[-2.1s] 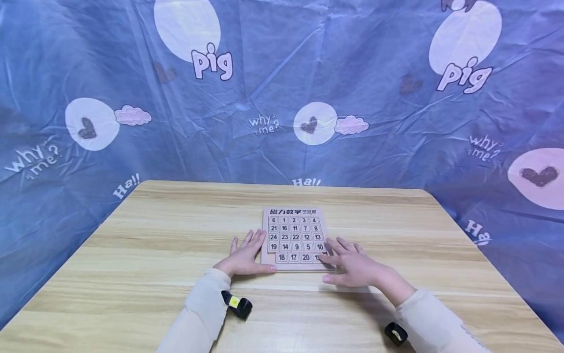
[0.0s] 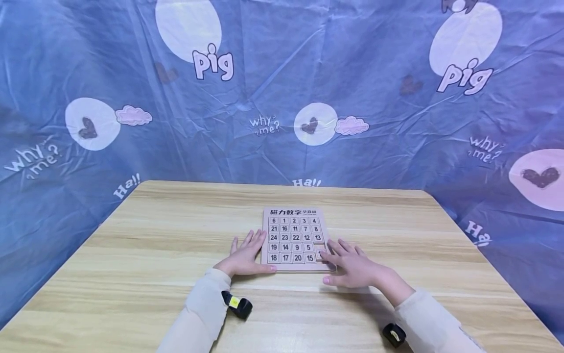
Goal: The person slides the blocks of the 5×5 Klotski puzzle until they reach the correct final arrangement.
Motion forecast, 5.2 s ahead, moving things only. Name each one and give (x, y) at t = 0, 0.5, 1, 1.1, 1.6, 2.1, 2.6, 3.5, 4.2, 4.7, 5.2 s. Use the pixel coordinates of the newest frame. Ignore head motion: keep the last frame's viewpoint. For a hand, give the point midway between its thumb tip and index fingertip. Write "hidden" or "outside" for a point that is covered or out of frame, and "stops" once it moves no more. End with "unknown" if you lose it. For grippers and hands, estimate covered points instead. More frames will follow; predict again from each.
number tile 19: (274, 247) (274, 247) (274, 247) (274, 247) (275, 247) (280, 247) (285, 247) stops
number tile 14: (285, 247) (285, 247) (285, 247) (285, 247) (289, 247) (292, 247) hidden hidden hidden hidden (297, 247)

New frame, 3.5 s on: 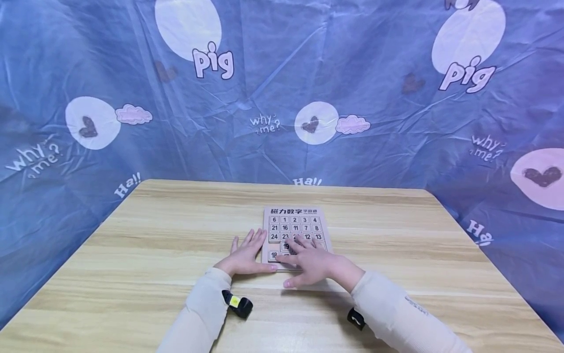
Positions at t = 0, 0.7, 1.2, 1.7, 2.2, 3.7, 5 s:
number tile 10: hidden hidden hidden (323, 257) (322, 258) (311, 257) (311, 257)
number tile 5: (316, 248) (316, 248) (316, 248) (316, 248) (316, 248) (316, 248) (322, 258)
right hand: (284, 274) (284, 264) (291, 261) (321, 266) (331, 271) (321, 266) (330, 271)

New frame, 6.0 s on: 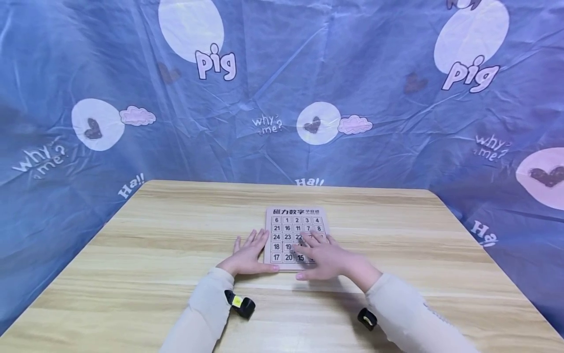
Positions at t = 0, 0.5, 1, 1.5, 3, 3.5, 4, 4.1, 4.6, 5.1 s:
number tile 18: (277, 247) (277, 247) (282, 247) (286, 247) stops
number tile 19: (288, 247) (291, 247) (293, 247) (297, 247) hidden hidden hidden hidden (300, 247) (300, 247)
right hand: (299, 263) (282, 263) (286, 263) (291, 262) (285, 274) (284, 268) unknown

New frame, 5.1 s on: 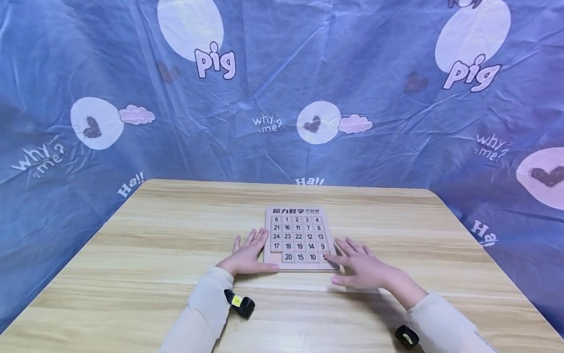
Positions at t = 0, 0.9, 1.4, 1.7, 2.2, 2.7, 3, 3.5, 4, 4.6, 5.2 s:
number tile 20: (288, 257) (277, 257) stops
number tile 15: (300, 257) (290, 257) stops
number tile 10: (313, 257) (301, 258) stops
number tile 5: (324, 257) (314, 258) stops
right hand: (334, 270) (322, 272) (326, 260) unknown

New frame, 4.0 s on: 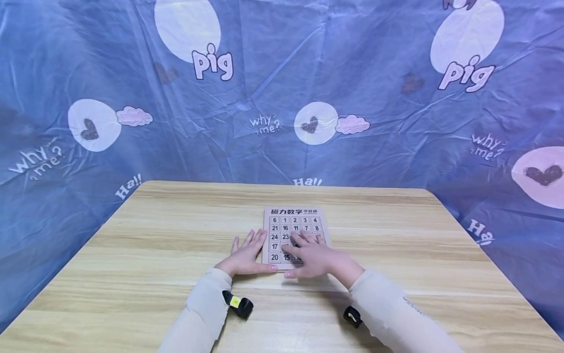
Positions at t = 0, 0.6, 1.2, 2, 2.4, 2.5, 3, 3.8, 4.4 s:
number tile 20: (274, 258) (274, 258) (274, 258) (274, 258) (274, 256) (274, 256) (274, 252) (274, 246) (274, 246)

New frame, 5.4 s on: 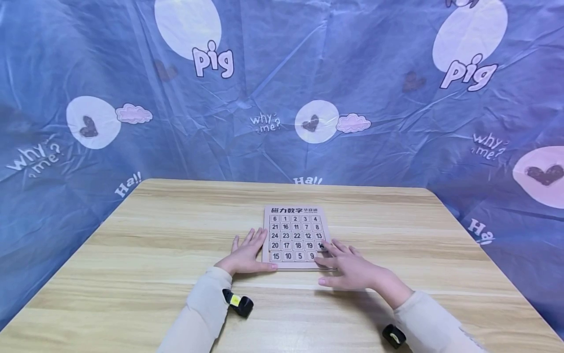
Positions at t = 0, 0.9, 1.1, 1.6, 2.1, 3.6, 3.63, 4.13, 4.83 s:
number tile 24: (274, 235) (274, 235) (274, 235) (274, 235) (274, 235) hidden hidden hidden (286, 236)
right hand: (323, 273) (323, 250) unknown

